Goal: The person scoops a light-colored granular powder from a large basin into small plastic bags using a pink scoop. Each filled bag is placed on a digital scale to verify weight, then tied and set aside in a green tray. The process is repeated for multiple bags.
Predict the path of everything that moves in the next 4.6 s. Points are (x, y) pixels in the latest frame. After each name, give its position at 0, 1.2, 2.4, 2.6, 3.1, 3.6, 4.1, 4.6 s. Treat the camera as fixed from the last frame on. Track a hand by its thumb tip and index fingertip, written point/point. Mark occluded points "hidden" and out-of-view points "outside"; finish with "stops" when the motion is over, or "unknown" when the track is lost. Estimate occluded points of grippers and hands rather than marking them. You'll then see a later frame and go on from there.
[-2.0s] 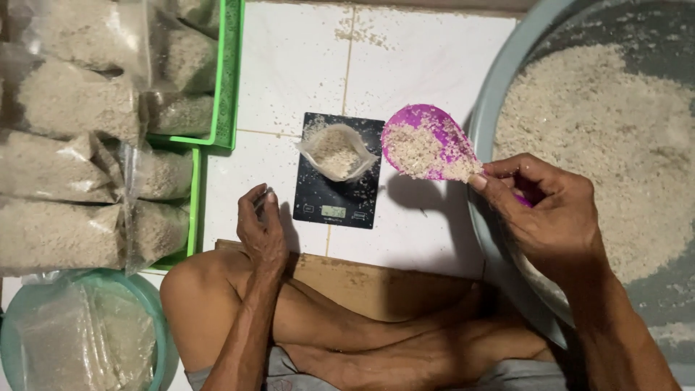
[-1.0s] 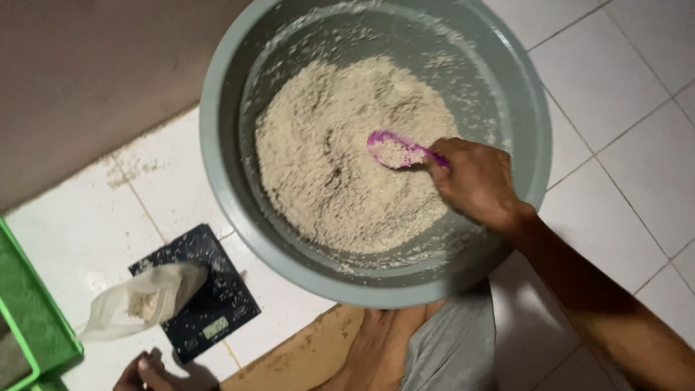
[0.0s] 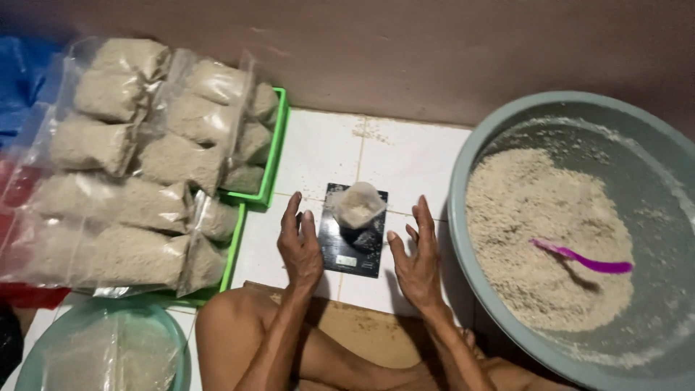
small clear plastic bag of powder: (357, 206) (355, 217) (415, 357) (411, 362) (400, 360) (391, 356) (395, 359) (391, 349)
left hand: (304, 215)/(296, 197) (330, 201)/(334, 199) (402, 328)/(410, 324) (395, 333)/(401, 341) (379, 346)/(386, 336) (373, 341)/(377, 337) (372, 338)/(374, 330) (366, 337)/(364, 325)
right hand: (394, 236)/(420, 204) (391, 212)/(389, 212) (434, 357)/(436, 355) (432, 357)/(433, 355) (418, 360)/(419, 355) (403, 353)/(406, 348) (413, 348)/(414, 350) (411, 342)/(413, 346)

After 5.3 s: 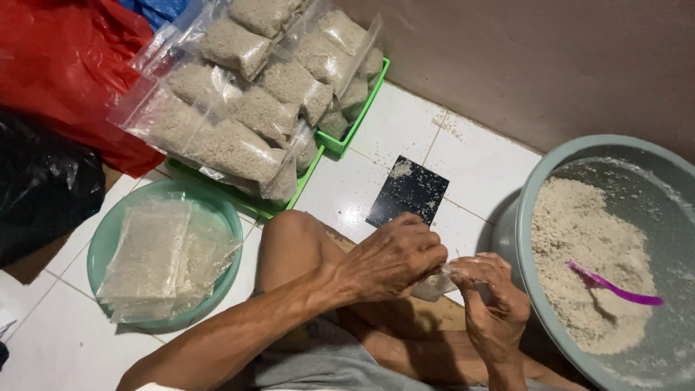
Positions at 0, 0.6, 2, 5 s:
small clear plastic bag of powder: (432, 282) (431, 272) (275, 128) (246, 152)
left hand: (431, 269)/(437, 260) (407, 252)/(405, 252) (288, 144)/(271, 150) (178, 206)/(123, 191)
right hand: (454, 274)/(453, 271) (462, 268)/(461, 265) (474, 210)/(476, 197) unknown

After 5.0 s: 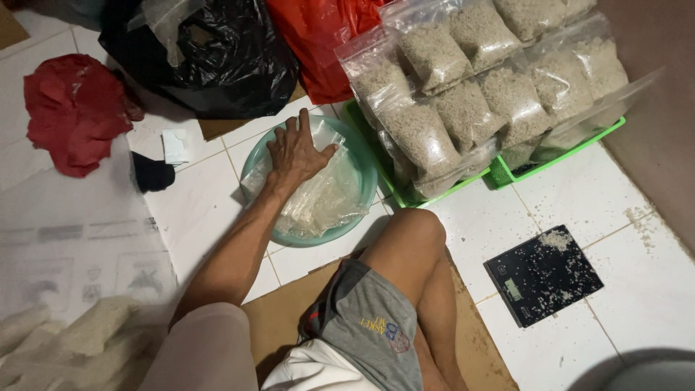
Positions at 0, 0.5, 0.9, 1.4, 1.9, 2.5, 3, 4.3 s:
small clear plastic bag: (299, 179) (305, 169) (335, 131) (606, 324) outside outside outside outside
left hand: (335, 149)/(304, 112) (330, 142)/(300, 106) (386, 137)/(354, 69) (645, 377)/(654, 245) outside outside outside outside

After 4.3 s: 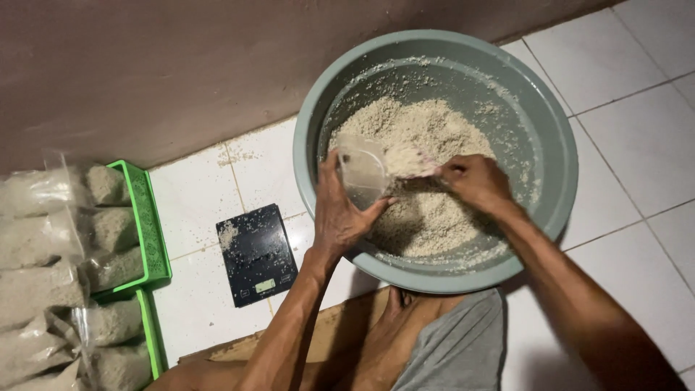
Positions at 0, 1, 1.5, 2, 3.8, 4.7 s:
pink plastic scoop: (421, 168) (410, 163) (464, 168) (498, 185) (389, 180) (450, 169)
small clear plastic bag: (362, 172) (395, 184) (380, 184) (378, 186) (382, 191) (388, 184)
left hand: (391, 199)/(339, 148) (402, 207)/(370, 162) (404, 210)/(356, 164) (407, 206)/(355, 162) (402, 209)/(357, 168) (401, 207)/(361, 169)
right hand: (442, 175)/(439, 176) (451, 174)/(449, 171) (490, 180)/(497, 178) (515, 195)/(520, 195) (421, 185)/(428, 184) (469, 178)/(471, 177)

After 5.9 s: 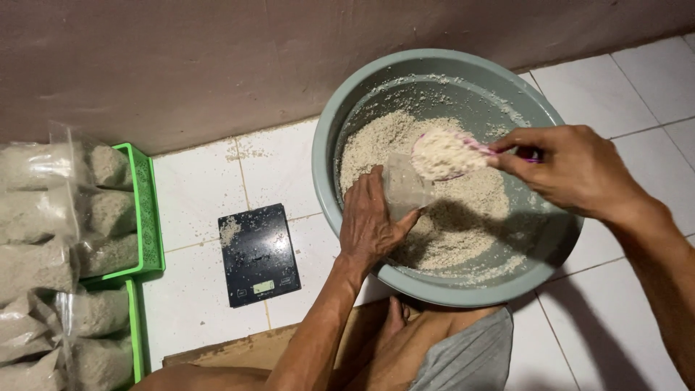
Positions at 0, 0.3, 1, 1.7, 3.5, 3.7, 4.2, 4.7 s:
pink plastic scoop: (465, 153) (412, 175) (471, 176) (449, 209) (431, 178) (478, 161) (486, 187) (446, 205)
right hand: (497, 163)/(494, 153) (449, 190)/(452, 188) (502, 182)/(503, 187) (468, 217)/(464, 216) (468, 187)/(465, 176) (504, 178)/(507, 169) (509, 190)/(522, 207) (455, 210)/(456, 213)

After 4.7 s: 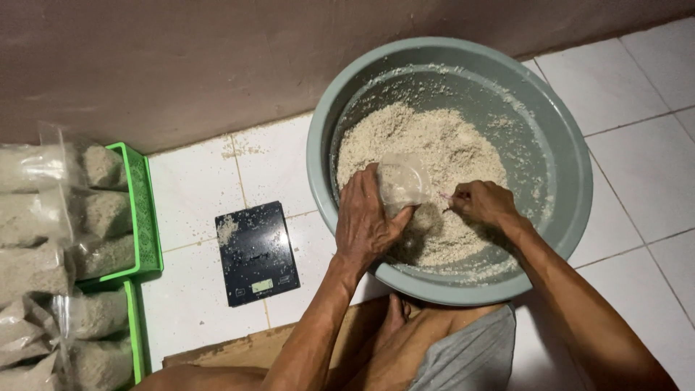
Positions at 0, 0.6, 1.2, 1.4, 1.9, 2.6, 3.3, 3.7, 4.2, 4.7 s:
pink plastic scoop: (446, 197) (481, 176) (410, 172) (415, 172) (449, 195) (452, 208) stops
small clear plastic bag: (403, 185) (401, 184) (401, 185) (399, 186) (400, 182) (405, 183) (420, 154) (419, 156) (426, 174) (427, 194)
left hand: (412, 207)/(378, 164) (415, 206)/(376, 165) (410, 204)/(374, 166) (410, 203)/(373, 166) (406, 209)/(376, 167) (414, 208)/(380, 168) (442, 221)/(381, 143) (429, 206)/(392, 152) (386, 179)/(369, 165) (390, 184)/(380, 162)
right hand: (455, 202)/(456, 204) (512, 182)/(511, 178) (447, 182)/(451, 182) (453, 180)/(461, 176) (476, 203)/(475, 201) (421, 197)/(416, 179) (440, 148)/(455, 155) (446, 153)/(458, 165) (461, 163)/(458, 170) (464, 193)/(447, 196)

